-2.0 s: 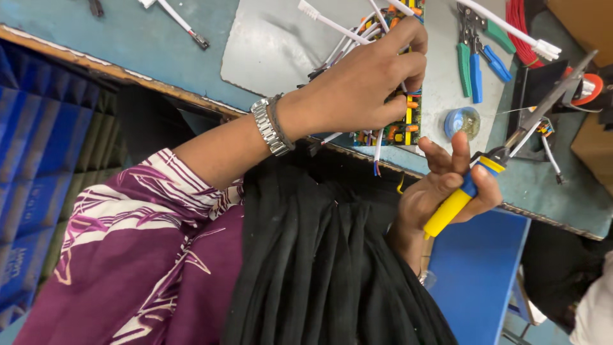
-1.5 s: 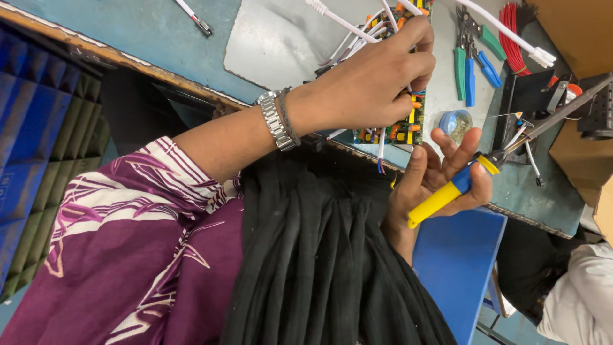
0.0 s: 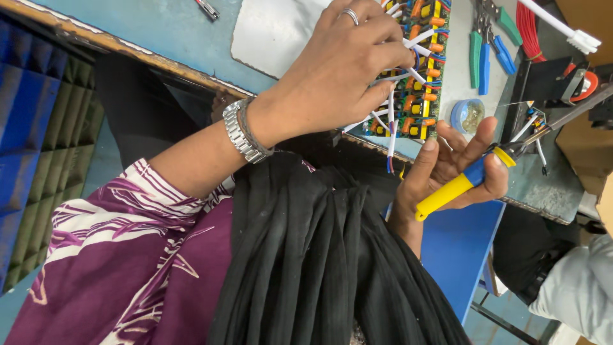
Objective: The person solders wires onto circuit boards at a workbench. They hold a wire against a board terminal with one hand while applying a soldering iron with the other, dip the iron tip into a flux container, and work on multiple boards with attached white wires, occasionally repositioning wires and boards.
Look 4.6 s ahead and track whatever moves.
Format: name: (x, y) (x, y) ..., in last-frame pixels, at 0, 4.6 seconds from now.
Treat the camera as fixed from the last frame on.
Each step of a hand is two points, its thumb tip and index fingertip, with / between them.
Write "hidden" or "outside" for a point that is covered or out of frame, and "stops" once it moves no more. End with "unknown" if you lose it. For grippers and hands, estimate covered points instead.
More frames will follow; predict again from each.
yellow and blue soldering iron: (505, 155) (547, 232)
circuit board panel with white wires: (412, 72) (298, 39)
left hand: (381, 84)/(399, 68) (302, 21)/(300, 19)
right hand: (432, 144)/(481, 160) (563, 252)/(552, 233)

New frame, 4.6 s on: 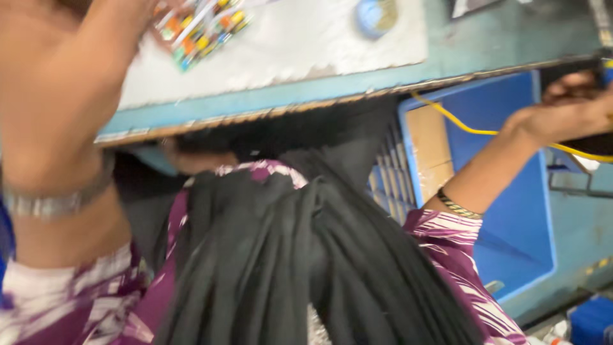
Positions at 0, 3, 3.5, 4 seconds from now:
left hand: outside (223, 147)/(226, 152) (227, 144)/(230, 142) (231, 142)/(235, 139)

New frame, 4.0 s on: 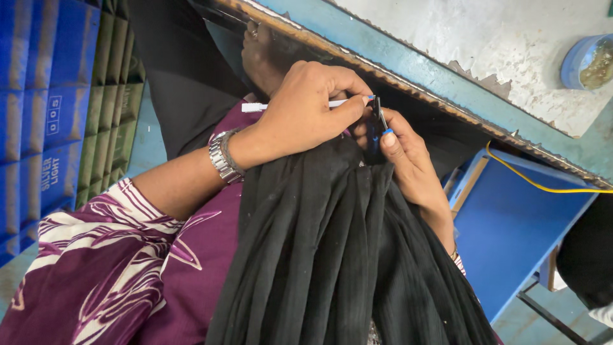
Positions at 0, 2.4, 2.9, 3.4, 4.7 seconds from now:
blue-handled wire cutters: (378, 125) (379, 123) (375, 114) (394, 119) (369, 134)
white cable with connector: (311, 103) hidden outside stops
right hand: (386, 135)/(365, 112) (386, 129)/(364, 117) (383, 119)/(360, 110) (407, 128)/(383, 105) (377, 140)/(356, 123)

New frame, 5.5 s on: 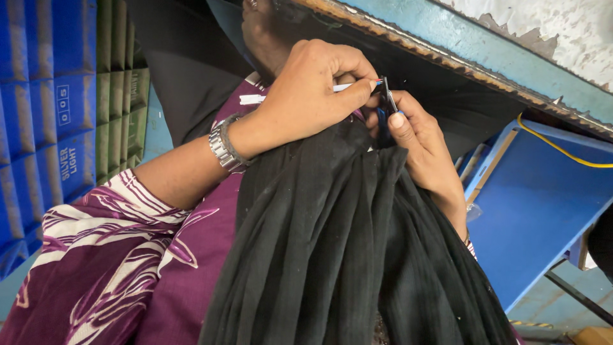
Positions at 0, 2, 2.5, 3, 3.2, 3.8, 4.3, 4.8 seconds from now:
blue-handled wire cutters: (387, 109) (386, 96) (396, 99) (463, 111) (444, 115) (374, 111) (366, 111) (363, 111)
white cable with connector: (311, 92) outside outside hidden hidden hidden hidden hidden
white cable with connector: hidden hidden hidden hidden (331, 76) (303, 92) stops
right hand: (392, 114)/(370, 105) (401, 97)/(374, 89) (412, 103)/(383, 89) (490, 116)/(454, 88) (468, 114)/(436, 88) (382, 114)/(362, 101) (374, 115)/(351, 101) (367, 115)/(350, 105)

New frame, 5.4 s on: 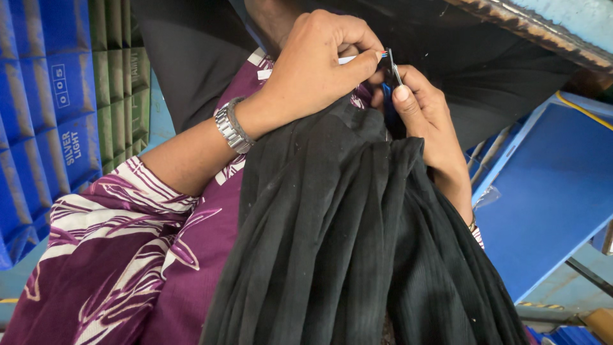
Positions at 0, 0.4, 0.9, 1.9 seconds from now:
right hand: (395, 85)/(374, 82) (394, 84)/(373, 83) (393, 85)/(372, 84) (416, 86)/(389, 83)

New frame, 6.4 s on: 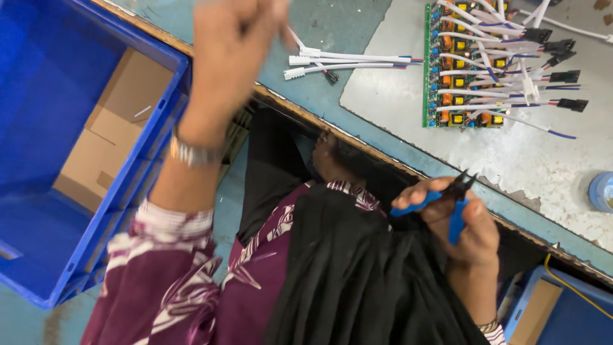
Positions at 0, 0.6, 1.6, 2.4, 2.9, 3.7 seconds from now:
blue-handled wire cutters: (445, 199) (389, 211) (390, 212) (390, 213) (388, 215) (382, 235)
white cable with connector: hidden (333, 193) (337, 192) (340, 193) (338, 196) (335, 223)
right hand: (477, 204)/(431, 190) (393, 219)/(379, 201) (395, 219)/(381, 201) (396, 219)/(380, 210) (392, 222)/(378, 215) (385, 243)/(372, 232)

